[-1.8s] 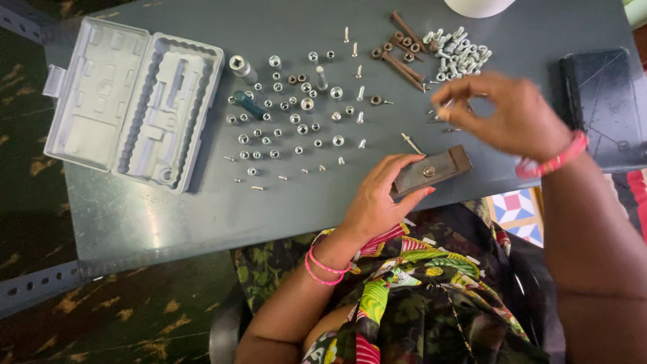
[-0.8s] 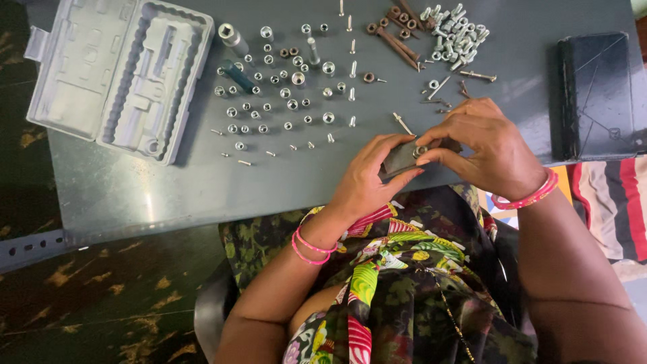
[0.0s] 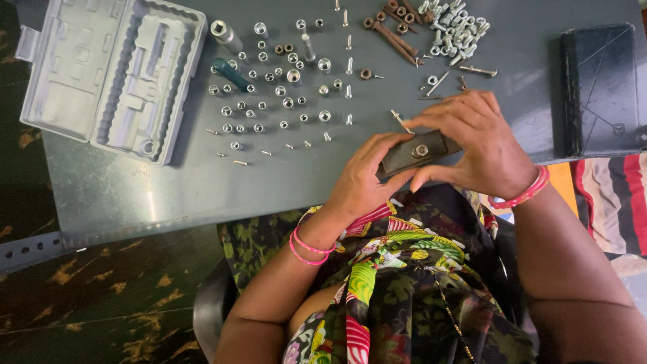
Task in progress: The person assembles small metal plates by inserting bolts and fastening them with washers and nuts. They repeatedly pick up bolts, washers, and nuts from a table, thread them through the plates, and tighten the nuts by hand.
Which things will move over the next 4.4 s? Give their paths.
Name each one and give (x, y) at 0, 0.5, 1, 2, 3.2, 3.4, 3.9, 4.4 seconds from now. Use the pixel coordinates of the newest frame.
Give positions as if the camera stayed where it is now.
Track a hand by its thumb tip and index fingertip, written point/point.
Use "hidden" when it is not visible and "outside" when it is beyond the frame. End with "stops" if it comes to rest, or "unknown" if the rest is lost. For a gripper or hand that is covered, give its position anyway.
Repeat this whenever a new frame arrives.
tarnished hex nut: (421, 151) (419, 154) (419, 152) (422, 153) hidden hidden hidden (425, 39)
rusty hex nut: (368, 22) (368, 22) (368, 22) (368, 22) (368, 22) (368, 22) (374, 0) (426, 140)
right hand: (418, 182)/(416, 127) (426, 165)/(414, 148) (419, 170)/(417, 147) (429, 159)/(419, 145) (392, 27)/(387, 19) (393, 11)/(377, 8) (378, 8)/(381, 2) (438, 155)/(427, 132)

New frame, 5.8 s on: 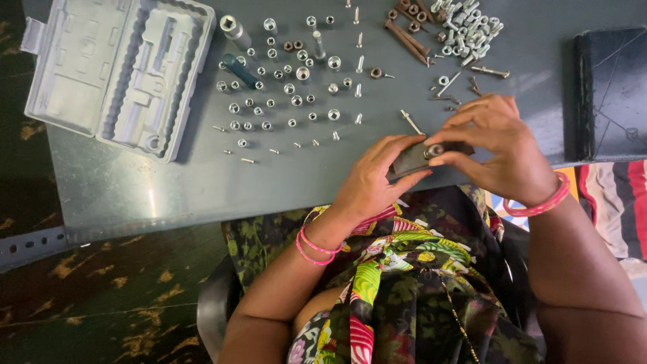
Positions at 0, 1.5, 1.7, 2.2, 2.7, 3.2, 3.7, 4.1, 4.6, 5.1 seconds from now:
rusty hex nut: (392, 14) (426, 45) (444, 101) (437, 154) (434, 153) (433, 155) (434, 156) (434, 156) (449, 149) (449, 41)
right hand: (435, 165)/(432, 141) (439, 49)/(423, 42) (456, 107)/(444, 93) (445, 162)/(441, 142) (437, 166)/(440, 142) (442, 163)/(428, 150) (437, 171)/(420, 152) (440, 163)/(426, 150) (456, 152)/(453, 144) (447, 41)/(453, 25)

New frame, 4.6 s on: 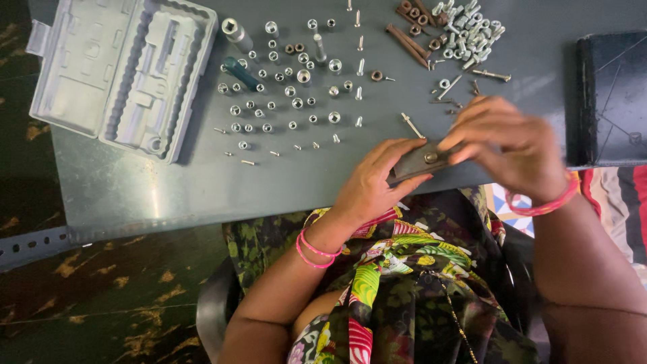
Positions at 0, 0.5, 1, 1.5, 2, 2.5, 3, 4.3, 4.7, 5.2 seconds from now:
rusty hex nut: (446, 152) (446, 46) stops
rusty hex nut: (414, 13) (414, 13) (417, 8) (438, 20) (439, 148) (435, 156) stops
right hand: (454, 155)/(450, 146) (447, 44)/(453, 29) (423, 23)/(425, 9) (448, 32)/(454, 18) (446, 158)/(436, 138) (433, 172)/(440, 144) (432, 168)/(432, 144) (466, 183)/(452, 131) (448, 181)/(432, 147) (431, 175)/(422, 149)

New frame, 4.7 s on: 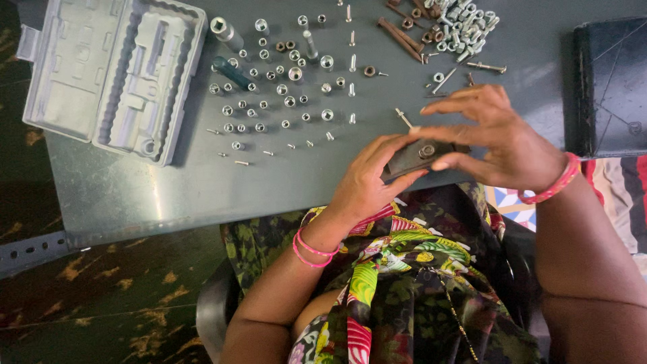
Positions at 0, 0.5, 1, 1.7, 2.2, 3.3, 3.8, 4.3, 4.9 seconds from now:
right hand: (442, 175)/(426, 141) (426, 169)/(416, 143) (427, 188)/(426, 122) (424, 183)/(433, 131) (429, 179)/(418, 129) (426, 177)/(436, 141) (428, 190)/(423, 138) (435, 181)/(419, 152) (426, 170)/(431, 140)

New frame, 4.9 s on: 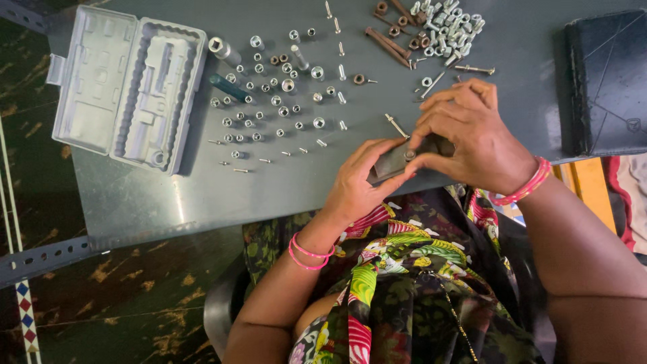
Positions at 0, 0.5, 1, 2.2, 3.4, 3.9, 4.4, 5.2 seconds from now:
rusty hex nut: (402, 21) (402, 21) (402, 21) (402, 21) (402, 21) (402, 21) (404, 15) (418, 78)
right hand: (412, 171)/(415, 141) (413, 181)/(415, 137) (415, 188)/(408, 131) (416, 171)/(418, 143) (423, 176)/(412, 132) (446, 124)/(445, 101) (422, 26)/(410, 16) (437, 82)/(419, 76)

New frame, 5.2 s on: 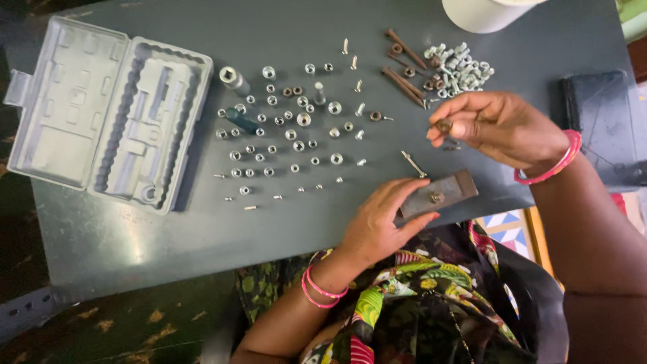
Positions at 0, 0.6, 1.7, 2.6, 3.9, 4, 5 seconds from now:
rusty hex nut: (444, 126) (442, 199) (445, 199) (443, 198) stops
right hand: (455, 129)/(436, 121) (446, 202)/(439, 185) (433, 212)/(441, 182) (429, 226)/(435, 177) (431, 213)/(428, 191) stops

